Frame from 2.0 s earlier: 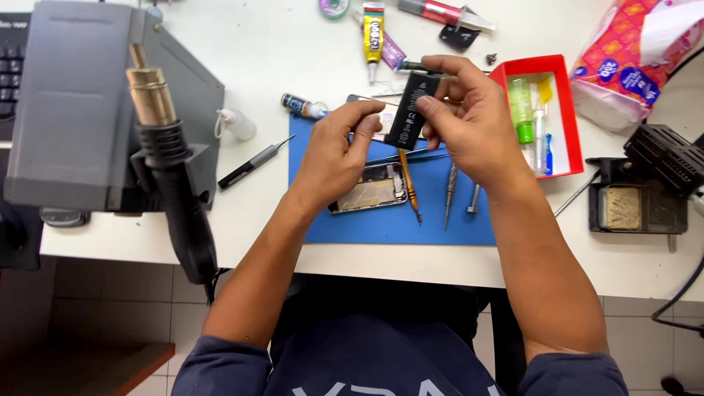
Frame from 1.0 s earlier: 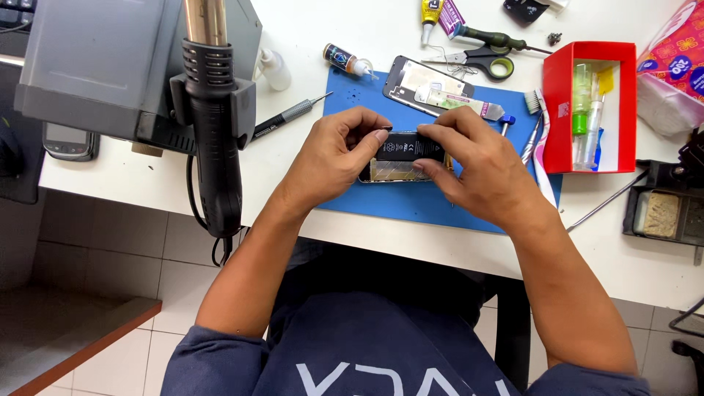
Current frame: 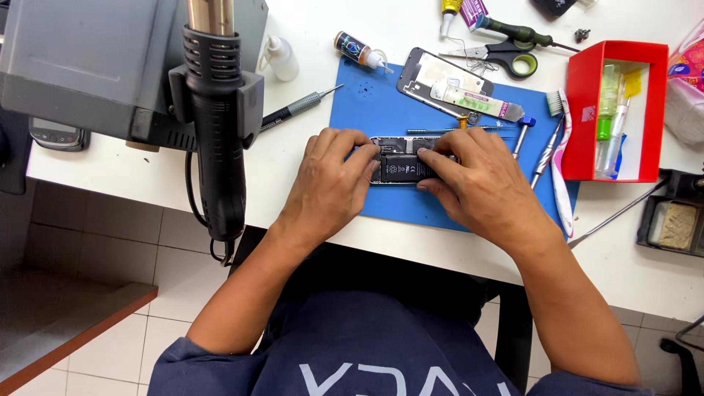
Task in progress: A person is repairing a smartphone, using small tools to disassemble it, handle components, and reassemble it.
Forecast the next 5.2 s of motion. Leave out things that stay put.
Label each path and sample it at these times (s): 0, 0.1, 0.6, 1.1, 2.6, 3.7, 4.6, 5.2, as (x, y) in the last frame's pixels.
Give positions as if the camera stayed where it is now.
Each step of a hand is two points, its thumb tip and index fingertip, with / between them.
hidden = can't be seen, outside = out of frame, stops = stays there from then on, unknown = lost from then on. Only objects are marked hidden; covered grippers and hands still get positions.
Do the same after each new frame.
black phone battery: (407, 168) (407, 168) (406, 166) (392, 171) (386, 171) (384, 169) stops
right hand: (420, 180)/(423, 153) (421, 180)/(422, 153) (420, 178)/(418, 156) (395, 173)/(390, 156) (403, 157)/(397, 160) (402, 160)/(396, 162) (397, 161)/(390, 157) (394, 161)/(389, 153)

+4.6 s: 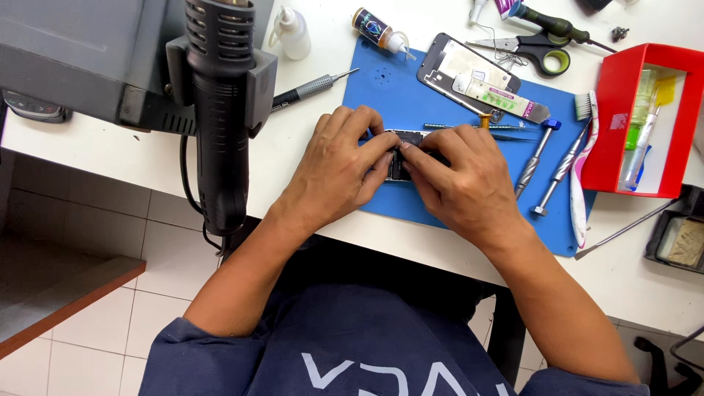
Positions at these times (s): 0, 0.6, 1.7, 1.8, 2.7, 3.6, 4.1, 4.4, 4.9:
black phone battery: (400, 168) (397, 167) (407, 164) (408, 163) (471, 174) stops
gold precision screwdriver: (485, 122) (485, 122) (485, 122) (485, 122) (485, 122) (524, 125) (530, 101) (529, 102) (534, 109)
left hand: (386, 155)/(392, 144) (387, 155)/(393, 143) (387, 153)/(388, 142) (387, 153)/(388, 144) (412, 135)/(414, 126) (432, 150)/(436, 145) (464, 153)/(468, 141) (463, 147)/(468, 143) (461, 145)/(463, 148)
right hand: (412, 157)/(405, 153) (410, 158)/(404, 149) (407, 161)/(404, 149) (408, 162)/(404, 150) (526, 153)/(527, 127) (511, 134)/(507, 125) (524, 104)/(517, 98) (526, 104)/(523, 98) (528, 108)/(529, 106)

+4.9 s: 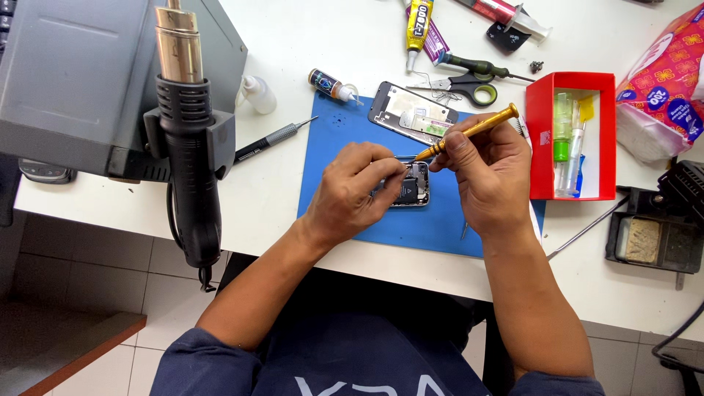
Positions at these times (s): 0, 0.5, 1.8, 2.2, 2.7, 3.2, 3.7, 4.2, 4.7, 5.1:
gold precision screwdriver: (463, 135) (469, 140) (462, 147) (460, 149) (481, 154) (476, 156) (475, 164) (449, 155) (413, 152) (394, 159)
left hand: (403, 170)/(403, 172) (403, 173)/(403, 172) (395, 180)/(396, 181) (391, 179)/(391, 177) (379, 163)/(390, 171) (381, 164)/(392, 176) (383, 164)/(392, 175) (351, 155)/(348, 155) (350, 170)/(351, 169) (348, 168)/(351, 168)
right hand: (451, 135)/(455, 133) (458, 140)/(463, 137) (448, 150)/(479, 119) (444, 151)/(489, 113) (468, 155)/(533, 118) (458, 158)/(520, 123) (456, 162)/(526, 134) (434, 157)/(492, 116) (395, 162)/(429, 119) (382, 169)/(408, 128)

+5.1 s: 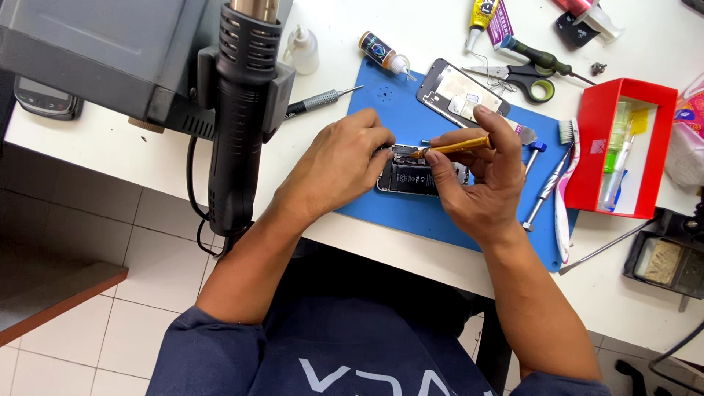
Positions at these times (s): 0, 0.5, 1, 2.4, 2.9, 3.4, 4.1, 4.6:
gold precision screwdriver: (453, 147) (449, 148) (419, 152) (403, 148) hidden hidden hidden hidden
left hand: (389, 149)/(389, 149) (389, 150)/(387, 151) (384, 151)/(387, 147) (365, 148)/(390, 149) stops
right hand: (431, 155)/(477, 116) (429, 156)/(474, 115) (403, 158)/(406, 132) (416, 150)/(432, 151) (405, 150)/(434, 155) (402, 144)/(432, 153) (400, 145)/(405, 139) (412, 151)/(402, 155)

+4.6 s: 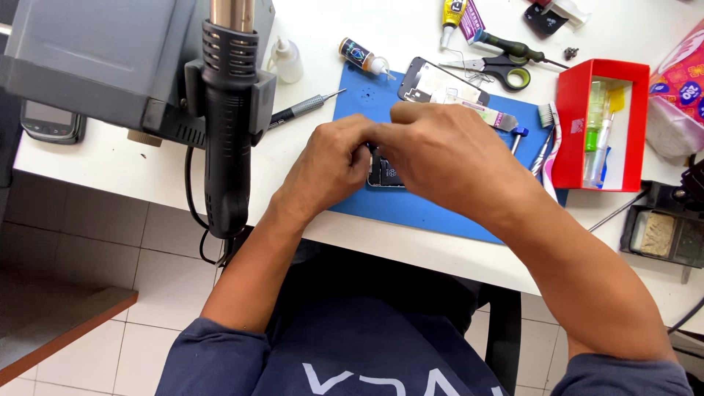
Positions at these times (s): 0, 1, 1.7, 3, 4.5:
gold precision screwdriver: hidden hidden (440, 123) (547, 114) (541, 123)
left hand: (354, 150)/(381, 146) (355, 148)/(365, 149) (378, 144)/(390, 140) (455, 106)/(453, 111) (448, 109)/(447, 112)
right hand: (397, 143)/(387, 147) (396, 145)/(368, 128) (425, 131)/(415, 94) (541, 103)/(569, 70) (533, 119)/(580, 77)

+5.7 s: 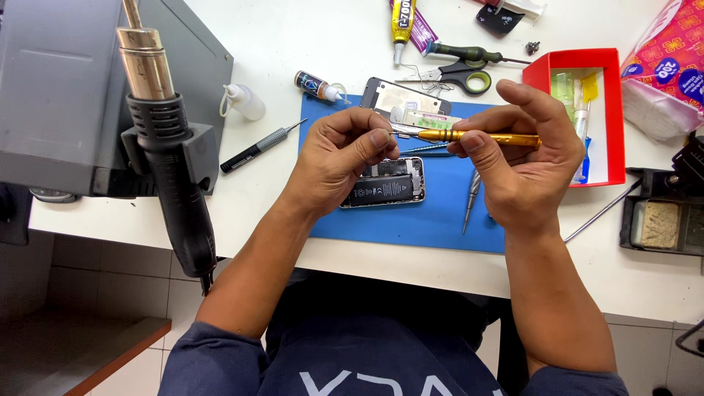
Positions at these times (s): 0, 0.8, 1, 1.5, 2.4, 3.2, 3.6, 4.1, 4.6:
gold precision screwdriver: (475, 137) (474, 137) (474, 137) (498, 131) (464, 182) (463, 182) (452, 193) (436, 195) (442, 194)
left hand: (386, 134)/(388, 134) (383, 130)/(387, 133) (387, 132)/(388, 137) (399, 142)/(398, 140) (414, 182)/(408, 155) stops
right hand: (466, 133)/(502, 88) (465, 132)/(501, 87) (464, 132)/(502, 86) (493, 124)/(543, 75) (451, 184)/(464, 169) (452, 182)/(464, 169) (443, 199)/(447, 183) (429, 198)/(422, 183) (426, 206)/(426, 177)

